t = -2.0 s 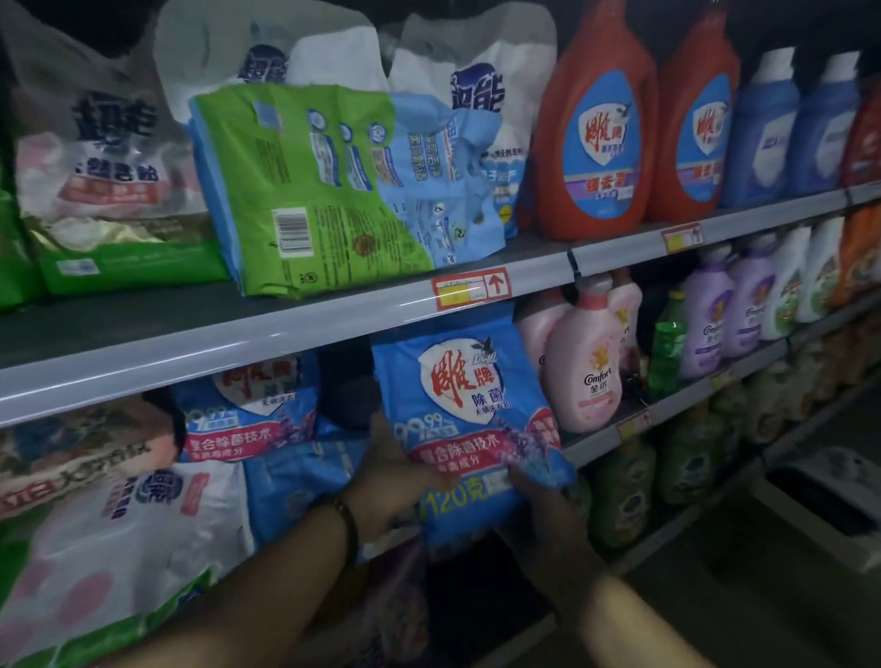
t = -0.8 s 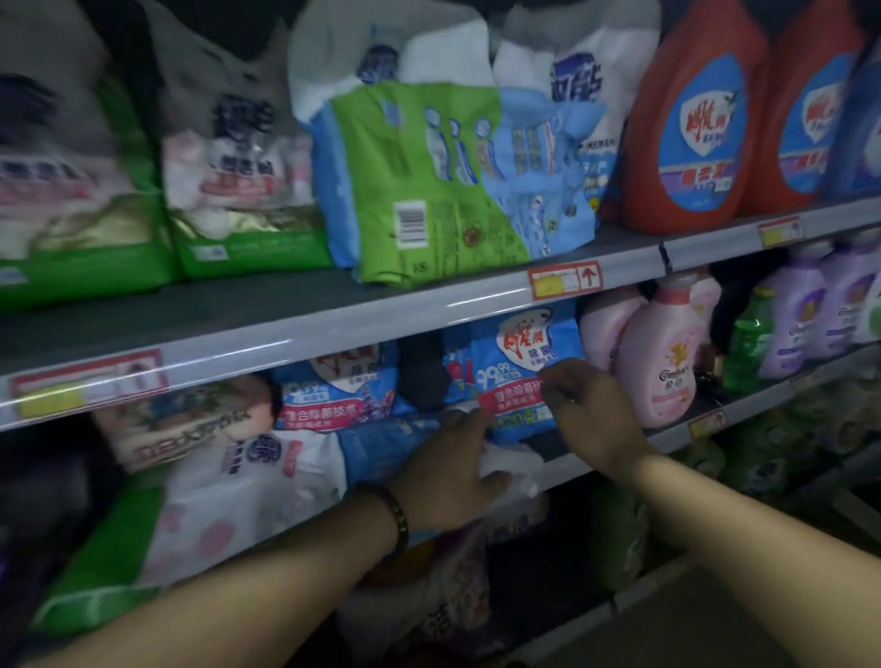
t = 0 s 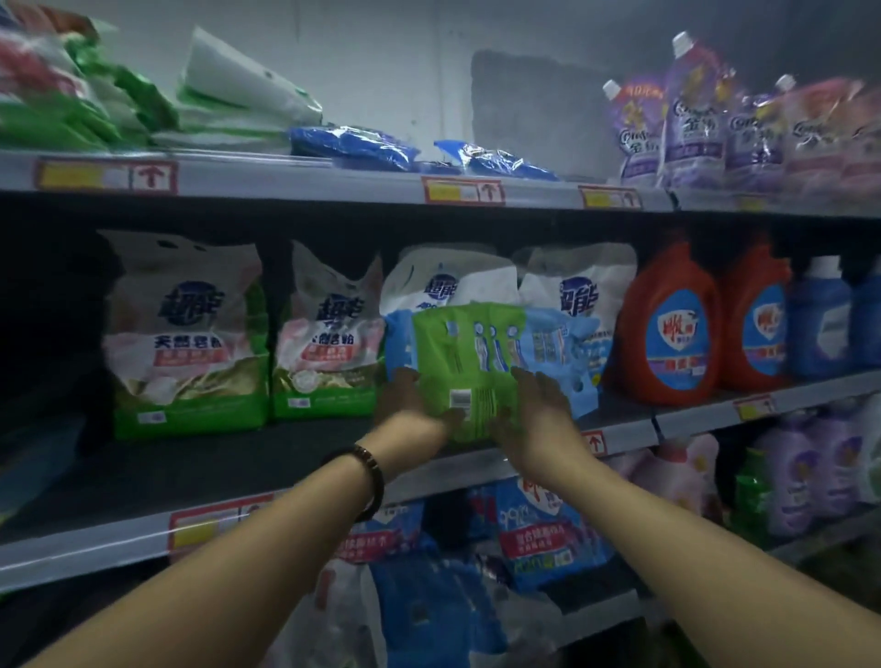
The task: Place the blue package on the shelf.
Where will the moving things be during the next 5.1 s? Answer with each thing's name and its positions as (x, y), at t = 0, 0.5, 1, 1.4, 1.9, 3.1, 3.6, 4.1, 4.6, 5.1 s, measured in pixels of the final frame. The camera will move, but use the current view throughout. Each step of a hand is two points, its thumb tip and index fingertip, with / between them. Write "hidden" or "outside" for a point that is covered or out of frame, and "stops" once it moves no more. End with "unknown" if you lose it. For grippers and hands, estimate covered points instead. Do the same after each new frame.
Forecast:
green and blue soap powder bag with bear: (489, 369) (498, 375) (521, 377) (542, 465) (525, 508) outside outside outside outside outside
left hand: (465, 409)/(429, 376) (473, 375)/(458, 360) (500, 405)/(466, 378) (518, 539)/(517, 498) (389, 520)/(370, 498) outside outside outside outside outside
right hand: (491, 420)/(519, 369) (457, 424)/(499, 362) (514, 361)/(503, 387) (542, 435)/(525, 449) (537, 504)/(519, 492) outside outside outside outside outside

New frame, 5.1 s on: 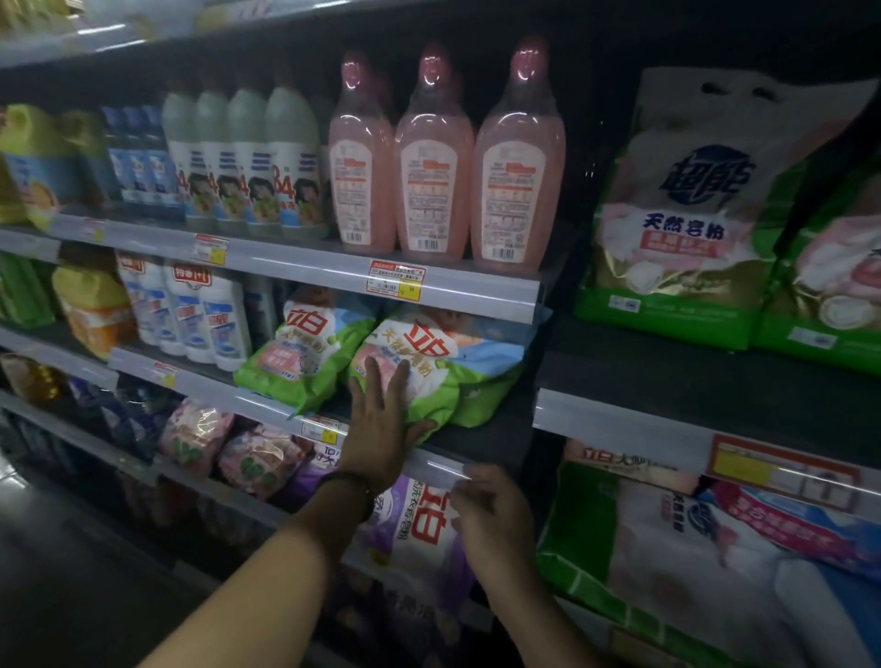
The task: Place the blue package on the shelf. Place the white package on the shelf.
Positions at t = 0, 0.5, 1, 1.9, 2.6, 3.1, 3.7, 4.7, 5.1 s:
green and blue soap powder bag with bear: (434, 361) (434, 373) (458, 377) stops
white and green soap powder bag: (661, 558) (661, 558) (661, 558) (682, 565) (689, 566) (791, 657) outside (814, 284) (708, 258)
left hand: (435, 422)/(402, 366) (480, 488)/(461, 446) outside outside/(700, 615) (674, 640)/(653, 559) outside/(674, 651) outside outside unknown
right hand: (453, 494)/(454, 474) (576, 570)/(571, 549) outside (742, 641)/(735, 653) (736, 590)/(724, 596) outside/(773, 662) outside outside (813, 256)/(817, 263)

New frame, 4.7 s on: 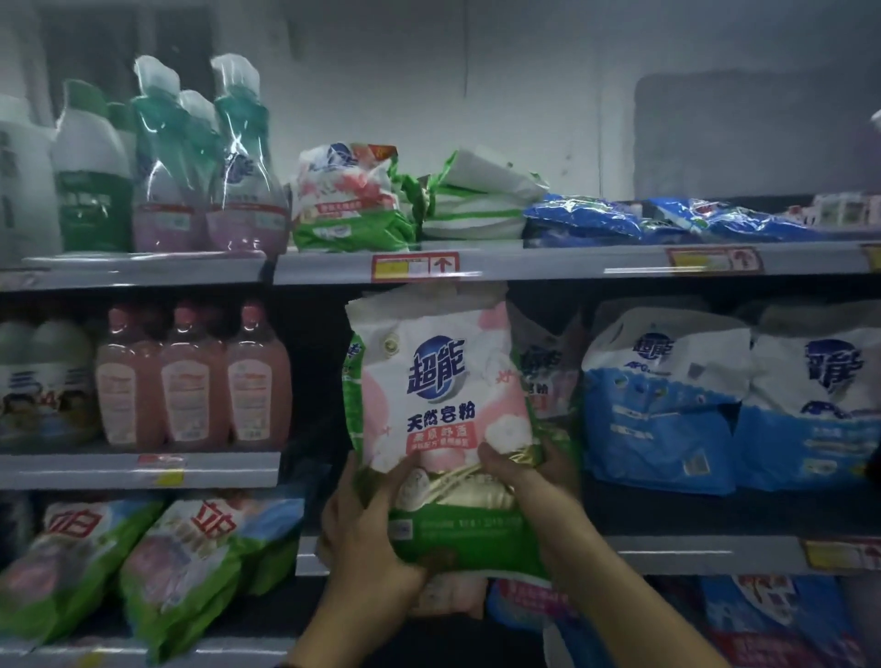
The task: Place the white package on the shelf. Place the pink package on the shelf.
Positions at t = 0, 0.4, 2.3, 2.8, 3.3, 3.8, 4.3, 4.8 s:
white and green soap powder bag: (443, 427) (427, 404) (419, 391) stops
blue and white spouted pouch: outside outside outside outside outside outside outside (686, 453)
right hand: (475, 454)/(496, 434) (450, 407)/(466, 406) outside unknown

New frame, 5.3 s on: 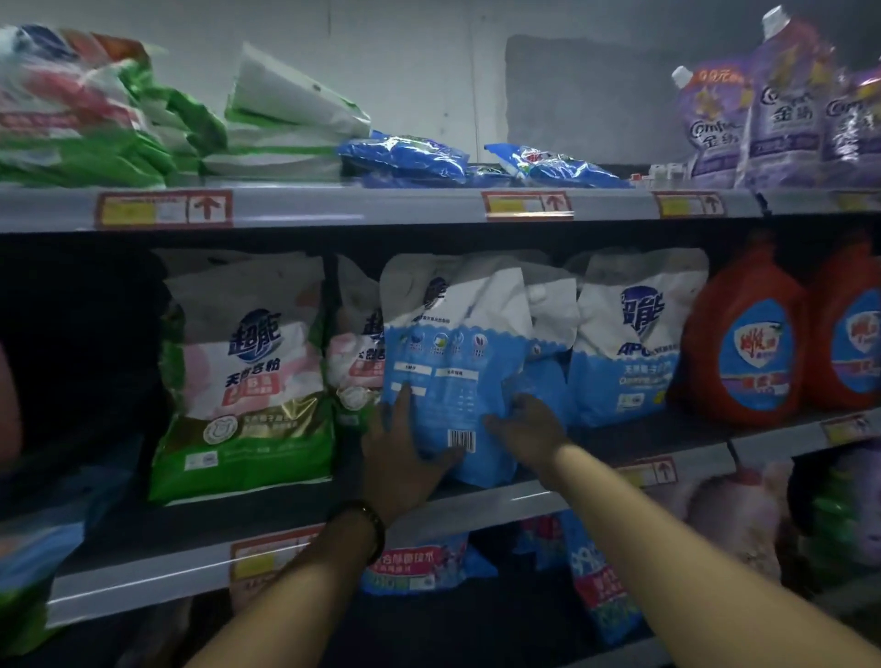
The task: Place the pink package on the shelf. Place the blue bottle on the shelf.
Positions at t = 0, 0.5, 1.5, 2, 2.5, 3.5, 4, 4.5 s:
left hand: (470, 447)/(412, 384) (428, 506)/(436, 472) outside outside outside outside unknown
right hand: (480, 418)/(488, 410) (504, 458)/(513, 448) outside outside outside outside unknown

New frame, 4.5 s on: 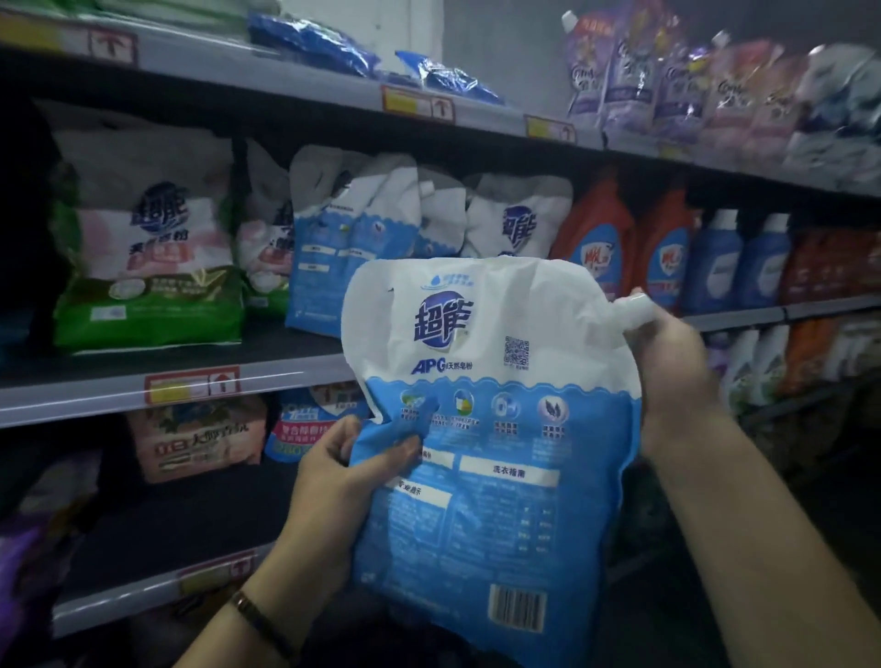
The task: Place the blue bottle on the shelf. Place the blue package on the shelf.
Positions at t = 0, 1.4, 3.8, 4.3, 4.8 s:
blue and white spouted pouch: (498, 455) (476, 255) hidden hidden hidden
left hand: (424, 461)/(399, 447) (476, 317)/(464, 280) outside outside outside
right hand: (617, 300)/(573, 309) (475, 328)/(489, 282) unknown

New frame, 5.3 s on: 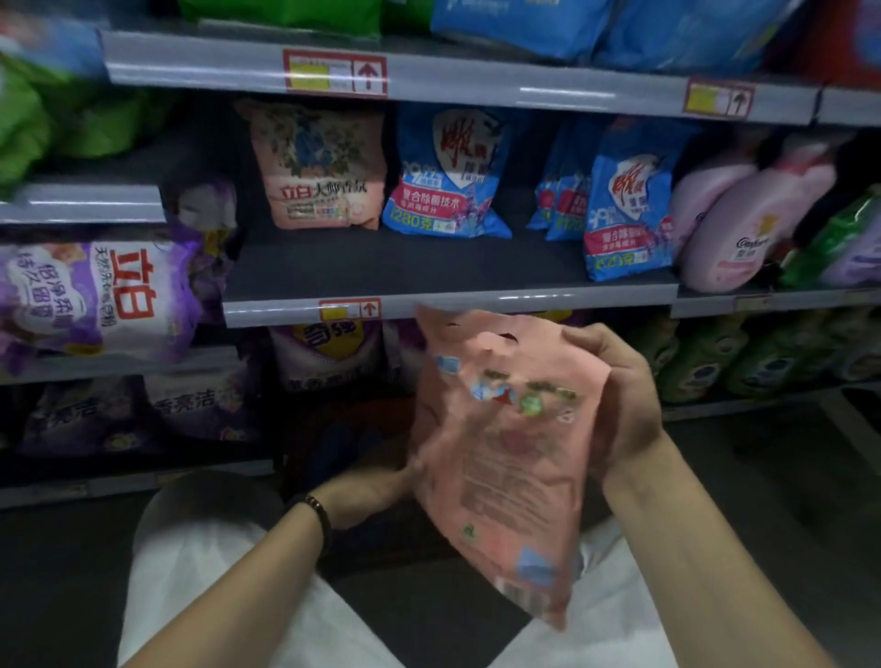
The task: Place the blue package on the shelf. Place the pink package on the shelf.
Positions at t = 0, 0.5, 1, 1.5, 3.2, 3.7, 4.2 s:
pink detergent bag: (507, 455) (495, 412) (388, 356) (362, 327) (333, 248) stops
blue detergent bag with white back panel: (344, 452) hidden hidden hidden (358, 470) (361, 467) (363, 464)
left hand: (445, 445)/(441, 434) (436, 498)/(436, 441) (380, 422)/(363, 400) (349, 376)/(308, 338) (336, 460)/(345, 447) unknown
right hand: (563, 334)/(504, 331) (569, 256)/(556, 274) (476, 332)/(473, 335) (410, 392)/(417, 351) (370, 495)/(376, 504) unknown

